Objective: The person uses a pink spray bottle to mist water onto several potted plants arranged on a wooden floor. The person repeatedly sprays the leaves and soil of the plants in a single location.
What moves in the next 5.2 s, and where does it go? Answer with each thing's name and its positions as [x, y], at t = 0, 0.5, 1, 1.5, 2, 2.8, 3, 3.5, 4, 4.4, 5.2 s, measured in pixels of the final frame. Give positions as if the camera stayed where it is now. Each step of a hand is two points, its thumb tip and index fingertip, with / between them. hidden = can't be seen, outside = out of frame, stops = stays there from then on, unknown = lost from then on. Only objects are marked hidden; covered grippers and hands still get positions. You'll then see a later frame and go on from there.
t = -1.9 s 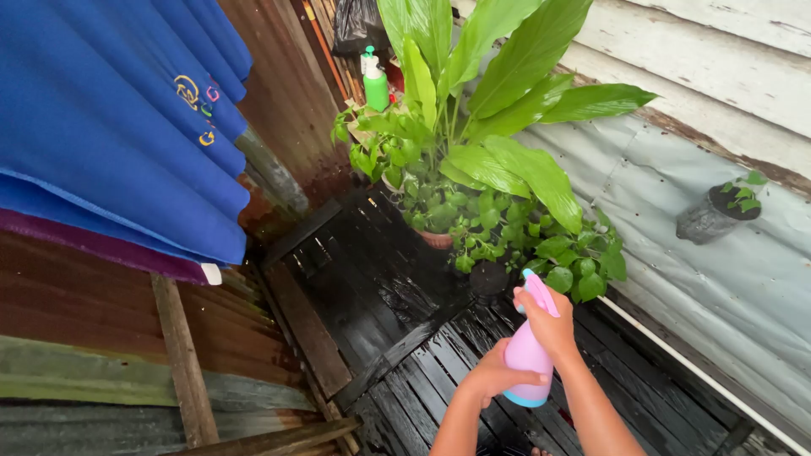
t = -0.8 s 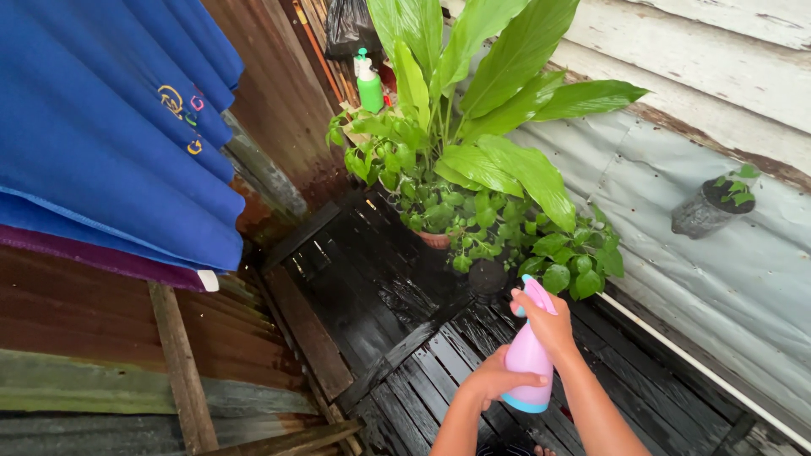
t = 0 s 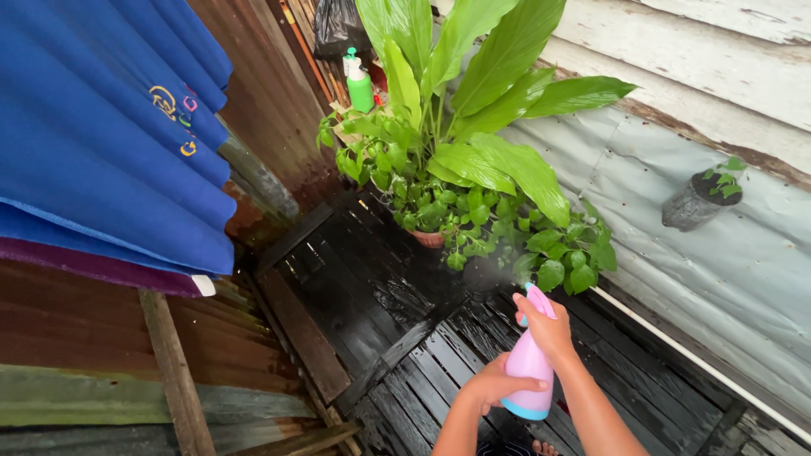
pink spray bottle: [530, 358] [530, 366] [524, 379] [510, 390] [503, 406] [560, 427] [559, 426] [552, 433] [501, 404] [459, 373] [425, 340]
left hand: [543, 384]/[524, 362] [541, 392]/[523, 369] [534, 406]/[520, 381] [513, 419]/[503, 393] [502, 436]/[497, 406] outside/[548, 425] outside/[546, 424] outside/[541, 429] [504, 437]/[493, 401] [461, 403]/[457, 375] [426, 367]/[426, 344]
right hand: [518, 297]/[526, 295] [520, 305]/[520, 325] [524, 317]/[521, 338] [520, 330]/[515, 354] [523, 349]/[513, 361] [581, 367]/[571, 385] [574, 364]/[564, 374] [552, 373]/[547, 389] [500, 346]/[495, 358] [455, 320]/[456, 329] [415, 288]/[414, 303]

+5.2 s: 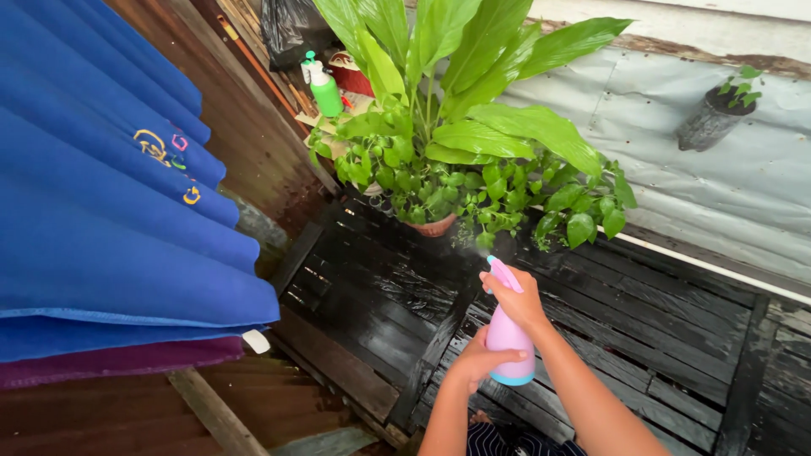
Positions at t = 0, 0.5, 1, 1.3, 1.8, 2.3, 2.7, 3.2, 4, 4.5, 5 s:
pink spray bottle: [509, 327] [492, 323] [488, 318] [486, 315] [489, 317] [488, 316] [497, 312] [505, 297] [501, 312] [503, 327] [505, 332]
left hand: [524, 353]/[503, 330] [505, 347]/[488, 325] [501, 342]/[483, 317] [499, 343]/[482, 314] [501, 345]/[489, 318] [498, 344]/[484, 315] [509, 341]/[494, 313] [518, 323]/[500, 299] [515, 338]/[499, 315] [514, 352]/[500, 331] [516, 358]/[501, 335]
right hand: [484, 276]/[487, 292] [465, 270]/[468, 288] [460, 266]/[466, 280] [470, 262]/[479, 282] [473, 264]/[484, 283] [473, 264]/[485, 285] [480, 261]/[494, 280] [478, 245]/[490, 261] [482, 263]/[475, 261] [492, 273]/[499, 294] [494, 279]/[499, 299]

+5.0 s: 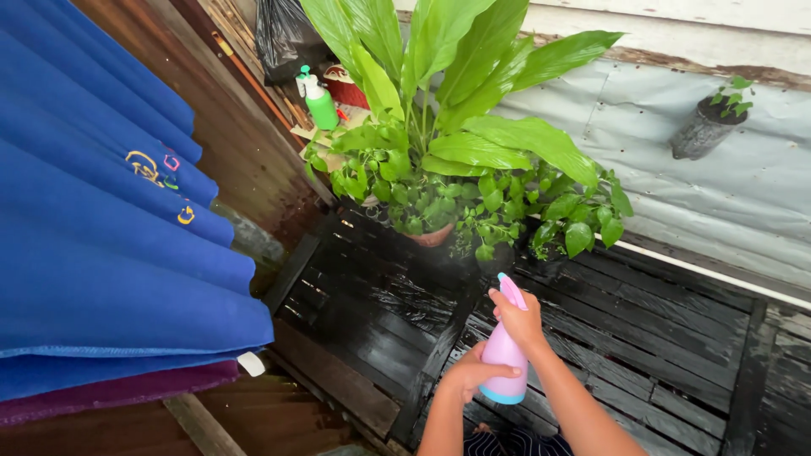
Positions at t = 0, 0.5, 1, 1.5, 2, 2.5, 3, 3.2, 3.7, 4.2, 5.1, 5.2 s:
pink spray bottle: [506, 346] [506, 343] [507, 341] [505, 334] [507, 334] [511, 332] [511, 325] [509, 322] [507, 316] stops
left hand: [518, 372]/[502, 348] [518, 370]/[504, 344] [520, 367]/[504, 343] [517, 362]/[501, 335] [521, 361]/[504, 337] [525, 360]/[506, 336] [524, 355]/[504, 326] [521, 351]/[504, 321] [519, 347]/[500, 317] stops
right hand: [493, 292]/[499, 312] [497, 289]/[501, 307] [496, 287]/[500, 307] [490, 280]/[496, 298] [493, 281]/[498, 299] [493, 278]/[500, 294] [491, 273]/[495, 288] [499, 271]/[501, 289] [496, 261]/[499, 282] [484, 260]/[497, 282] stops

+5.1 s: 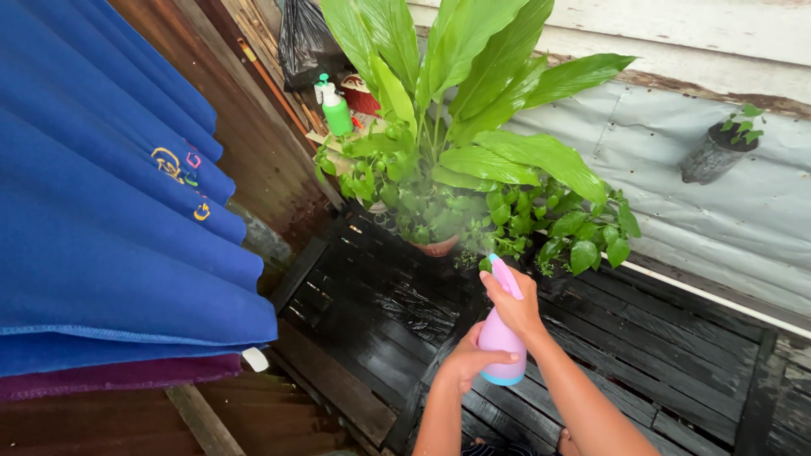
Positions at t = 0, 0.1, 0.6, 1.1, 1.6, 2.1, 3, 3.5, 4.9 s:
pink spray bottle: [502, 327] [502, 329] [504, 328] [518, 342] [535, 354] [543, 356] [553, 360] [557, 361] [570, 354]
left hand: [514, 357]/[498, 326] [513, 358]/[498, 327] [514, 358]/[497, 325] [530, 372]/[514, 344] [547, 381]/[529, 357] [553, 384]/[534, 360] [563, 387]/[541, 363] [567, 391]/[546, 364] [581, 382]/[558, 351]
right hand: [485, 275]/[498, 294] [487, 275]/[500, 296] [496, 277]/[502, 294] [512, 287]/[513, 283] [533, 296]/[532, 318] [536, 299]/[537, 299] [555, 303]/[554, 327] [559, 301]/[558, 325] [579, 305]/[569, 309]

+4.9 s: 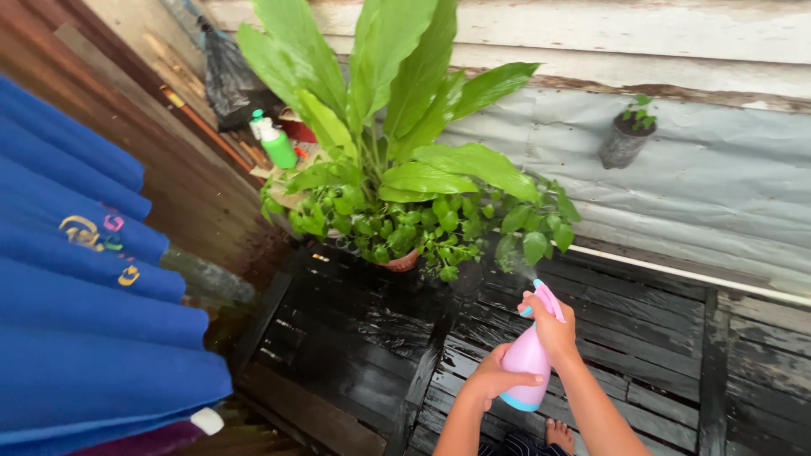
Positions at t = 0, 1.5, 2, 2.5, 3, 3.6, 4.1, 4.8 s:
pink spray bottle: [528, 351] [484, 339] [468, 334] [433, 315] [425, 322] [429, 319] [433, 320] [436, 326]
left hand: [540, 377]/[519, 349] [497, 360]/[482, 339] [469, 323]/[428, 287] [428, 280]/[400, 270] [416, 283]/[413, 283] [424, 284]/[415, 279] [428, 282]/[419, 277] [426, 286]/[422, 302]
right hand: [528, 302]/[521, 307] [453, 289]/[458, 305] [435, 324]/[435, 275] [456, 309]/[437, 312] [446, 320]/[430, 320] [450, 318]/[441, 317] [452, 318]/[439, 318] [454, 323]/[440, 325]

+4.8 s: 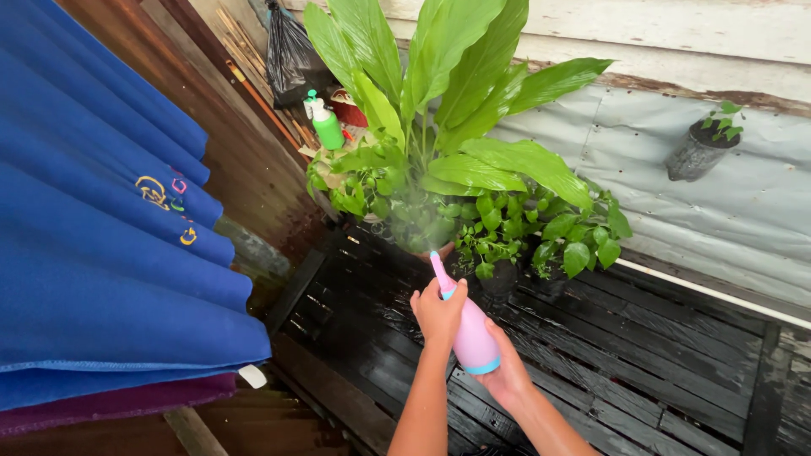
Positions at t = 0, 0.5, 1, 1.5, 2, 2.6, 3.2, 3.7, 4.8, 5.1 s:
pink spray bottle: [468, 322] [470, 325] [473, 330] [477, 329] [475, 332] [472, 334] stops
left hand: [462, 281]/[456, 296] [471, 286]/[457, 288] [468, 289]/[459, 302] [473, 289]/[466, 299] [469, 291]/[464, 300] [463, 293]/[460, 303] [462, 295]/[460, 301] stops

